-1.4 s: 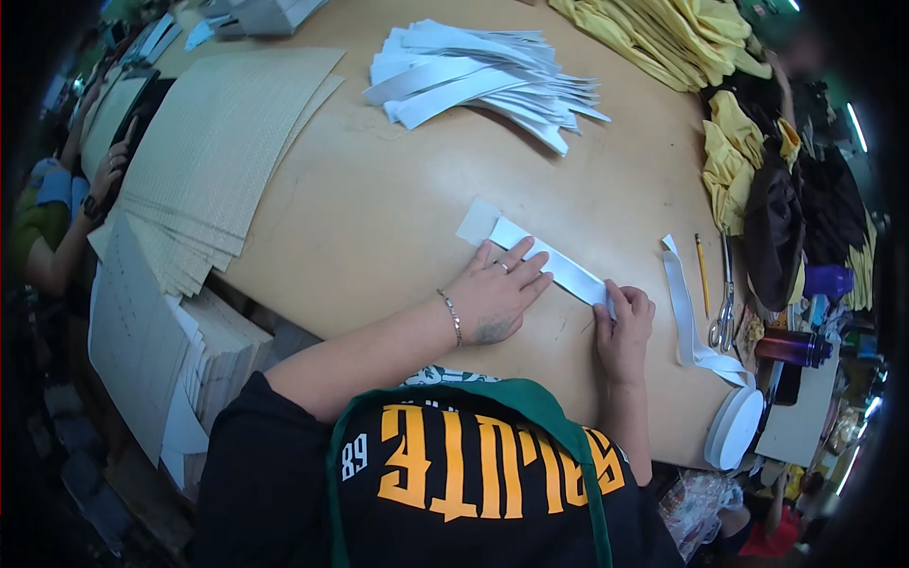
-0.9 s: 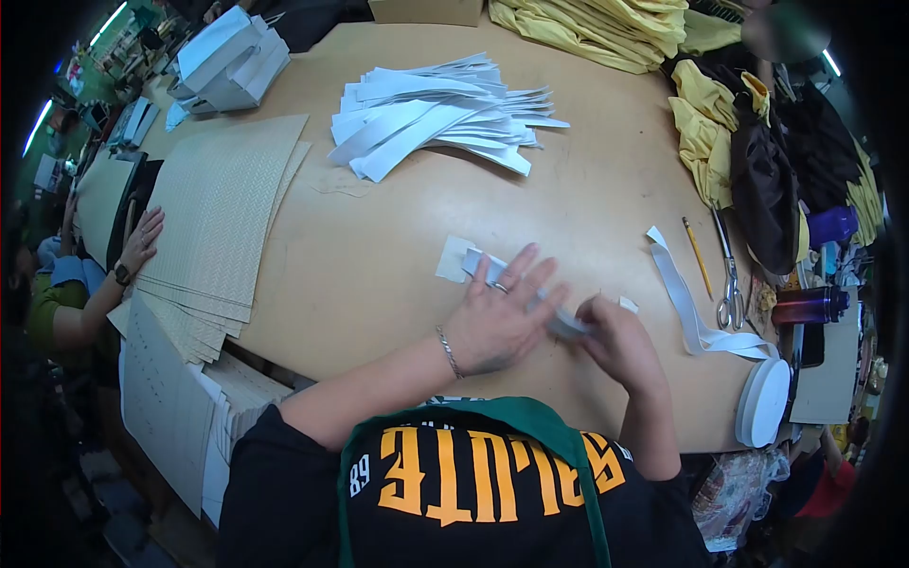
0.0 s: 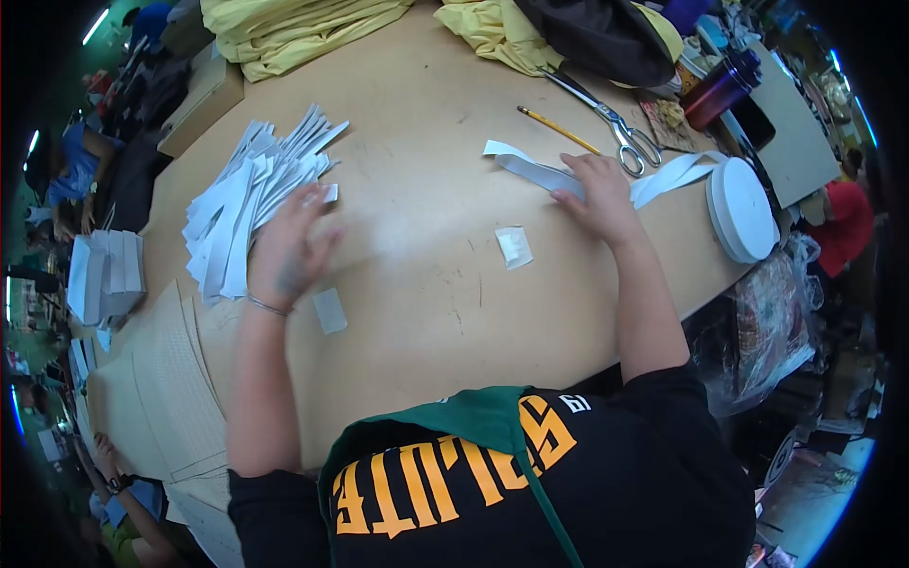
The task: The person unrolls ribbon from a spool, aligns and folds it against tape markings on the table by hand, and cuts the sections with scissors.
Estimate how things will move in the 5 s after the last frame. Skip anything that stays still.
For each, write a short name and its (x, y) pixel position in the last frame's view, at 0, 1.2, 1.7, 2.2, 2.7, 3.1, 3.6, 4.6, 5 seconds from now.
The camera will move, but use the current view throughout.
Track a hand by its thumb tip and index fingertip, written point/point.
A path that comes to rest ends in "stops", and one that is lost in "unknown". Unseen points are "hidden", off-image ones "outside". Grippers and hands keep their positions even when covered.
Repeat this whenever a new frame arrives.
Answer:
long white ribbon: (557, 179) (656, 248) (587, 257) (560, 284) (513, 280) (498, 334) (452, 334) (462, 367) (461, 372)
white ribbon spool: (743, 209) (749, 216) (738, 226) (743, 232) (742, 216) stops
left hand: (336, 231)/(328, 190) (582, 309)/(576, 306) (464, 356)/(456, 357) (438, 379)/(433, 378) (374, 398)/(364, 401) (380, 411)/(371, 399) (339, 328)/(334, 306) (364, 334)/(377, 316) (360, 339)/(377, 325)
right hand: (560, 188)/(563, 164) (713, 221)/(746, 196) (740, 280)/(746, 250) (712, 244)/(733, 208) (729, 266)/(742, 225) (421, 389)/(408, 364) (408, 327)/(413, 321) (354, 316)/(370, 313) (355, 320)/(365, 317)

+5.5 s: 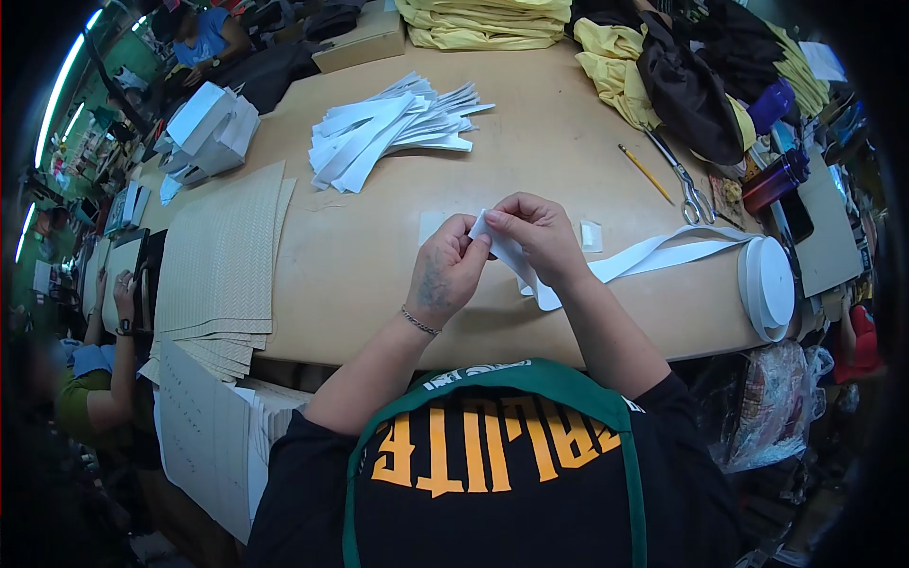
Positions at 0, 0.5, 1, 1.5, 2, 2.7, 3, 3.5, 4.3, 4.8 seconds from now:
long white ribbon: (541, 290) (531, 233) (558, 229) (544, 234) (563, 244) (554, 234) (559, 230) (561, 230) (565, 239) (563, 240)
left hand: (487, 234)/(493, 230) (424, 190)/(434, 195) (416, 209)/(419, 218) (435, 229)/(440, 234) (451, 233)/(457, 237) (464, 237)/(469, 242) (466, 236)/(470, 238) (470, 232)/(473, 236) (467, 238)/(467, 241) (456, 232)/(451, 237)
right hand: (490, 212)/(488, 223) (515, 238)/(519, 236) (612, 266)/(608, 231) (610, 235)/(614, 234) (651, 250)/(661, 242) (470, 254)/(471, 228) stops

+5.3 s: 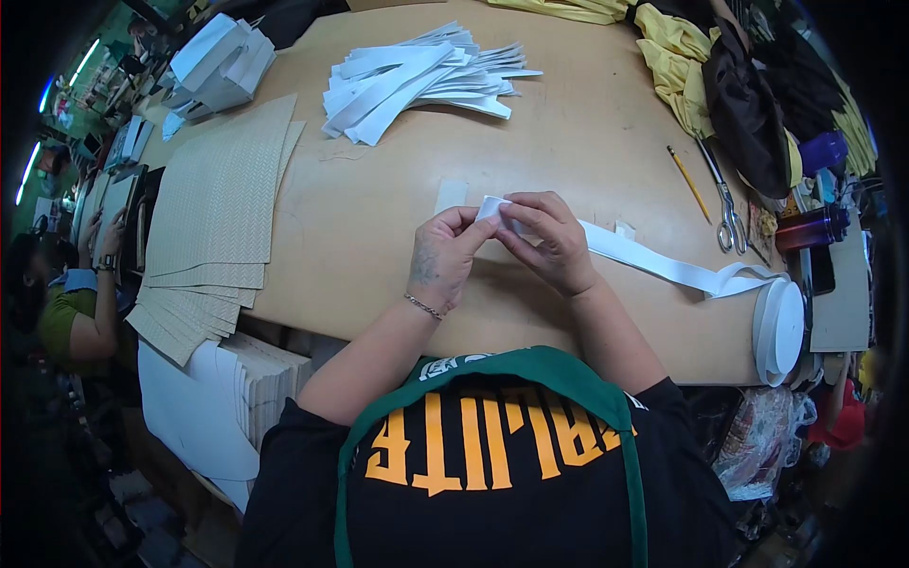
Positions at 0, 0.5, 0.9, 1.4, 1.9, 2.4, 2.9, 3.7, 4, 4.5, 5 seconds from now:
long white ribbon: (602, 241) (606, 249) (605, 243) (598, 230) (579, 223) (565, 216) (561, 213) (559, 212) (560, 212) (569, 219) (595, 230)
left hand: (491, 217)/(494, 217) (470, 206)/(476, 212) (471, 213)/(463, 213) (458, 215)/(454, 209) (459, 216)/(458, 210) (459, 215)/(457, 207) (458, 212)/(456, 203) (456, 212)/(456, 204) (456, 211)/(456, 203) (455, 220)/(464, 201) (461, 215)/(466, 205)
right hand: (502, 232)/(505, 207) (505, 237)/(501, 201) (506, 232)/(499, 205) (501, 221)/(496, 199) (492, 214)/(480, 195) (491, 218)/(482, 195) (490, 219)/(480, 196) (488, 222)/(479, 199) (487, 221)/(480, 198) (489, 218)/(481, 200) (511, 233)/(511, 189)

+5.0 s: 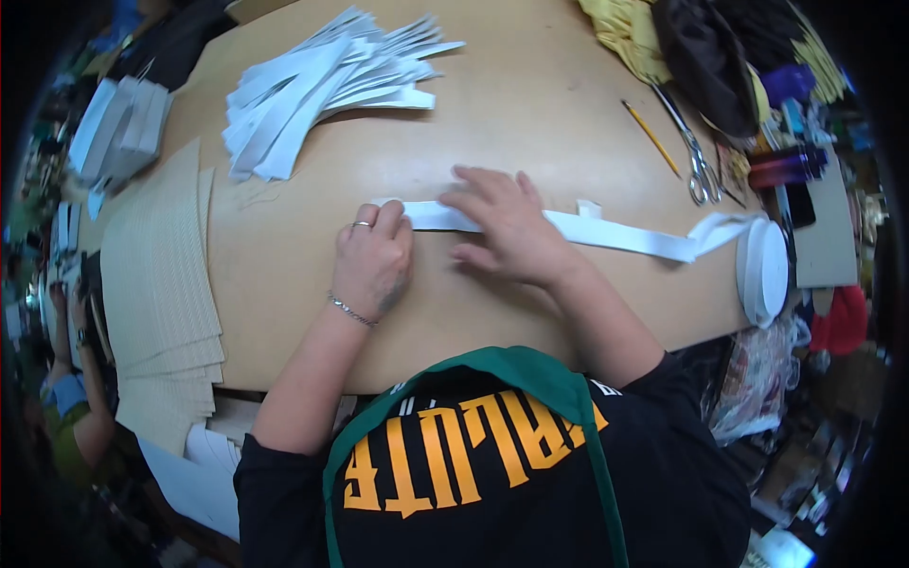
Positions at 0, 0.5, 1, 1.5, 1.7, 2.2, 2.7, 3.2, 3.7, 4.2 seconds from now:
long white ribbon: (557, 226) (567, 231) (571, 232) (564, 234) (575, 218) (562, 215) (544, 216) (529, 218) (531, 216) (540, 221)
left hand: (400, 239)/(404, 226) (409, 233)/(403, 230) (412, 237)/(407, 229) (412, 251)/(403, 247) (413, 251)/(405, 241) (409, 252)/(402, 250) (389, 258)/(401, 221) (387, 266)/(397, 223) (377, 255)/(379, 226) (397, 257)/(400, 235)
right hand: (461, 249)/(450, 199) (628, 260)/(630, 228) (626, 261)/(628, 231) (631, 270)/(631, 243) (655, 231)/(658, 228) (663, 211)/(670, 201) (459, 268)/(458, 222) (431, 279)/(429, 219) (420, 279)/(415, 218) (426, 281)/(417, 213)

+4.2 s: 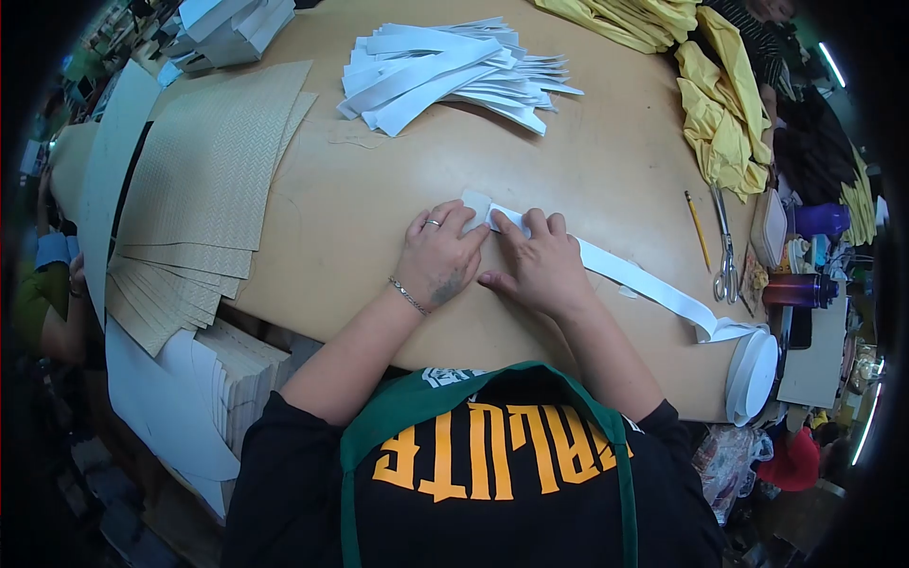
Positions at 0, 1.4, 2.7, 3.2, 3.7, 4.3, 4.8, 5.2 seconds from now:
long white ribbon: (605, 263) (630, 275) (600, 260) (642, 279) (639, 277) stops
large metal scissors: (724, 246) (724, 246) (724, 246) (724, 238) (720, 246) (766, 278) (597, 398) (595, 380)
left hand: (473, 248)/(484, 229) (524, 267)/(548, 242) (540, 314)/(571, 253) (539, 315)/(571, 251) unknown
right hand: (490, 278)/(504, 217) (550, 310)/(577, 265) (600, 277)/(600, 261) (723, 268)/(729, 260) (722, 285)/(726, 285) (745, 306)/(747, 313) (600, 439)/(584, 453) (598, 419)/(576, 437)

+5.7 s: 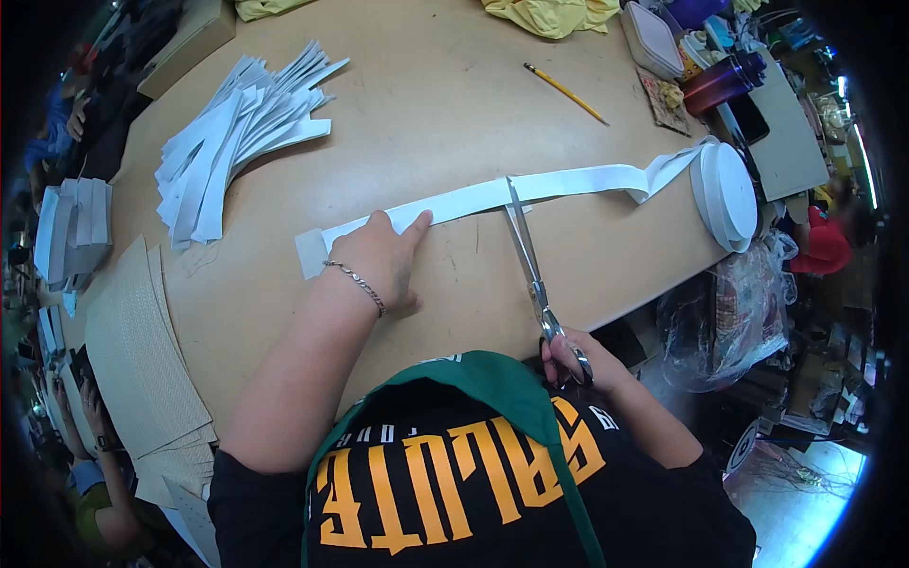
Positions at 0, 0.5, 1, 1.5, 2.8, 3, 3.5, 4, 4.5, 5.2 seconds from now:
long white ribbon: (500, 193) (498, 203) (496, 227) (493, 240) (484, 200) (482, 194) (485, 183) (491, 186) (494, 188) (573, 186)
large metal scissors: (538, 291) (534, 275) (534, 277) (534, 288) (570, 311) (571, 303) (547, 256) (533, 250) (535, 256) (618, 96)
left hand: (413, 307)/(421, 220) (409, 300)/(421, 218) (405, 297)/(426, 215) (395, 267)/(427, 216) (402, 303)/(419, 215) (405, 303)/(422, 215) (403, 305)/(422, 215) (402, 305)/(421, 217) (402, 304)/(421, 217) (396, 284)/(419, 220)
right hand: (547, 337)/(546, 361) (539, 331)/(543, 351) (534, 349)/(550, 354) (527, 349)/(550, 358) (587, 370)/(581, 381) (579, 355)/(567, 373) (546, 297)/(538, 331) (528, 283)/(535, 321) (521, 297)/(537, 328) (625, 128)/(644, 126)

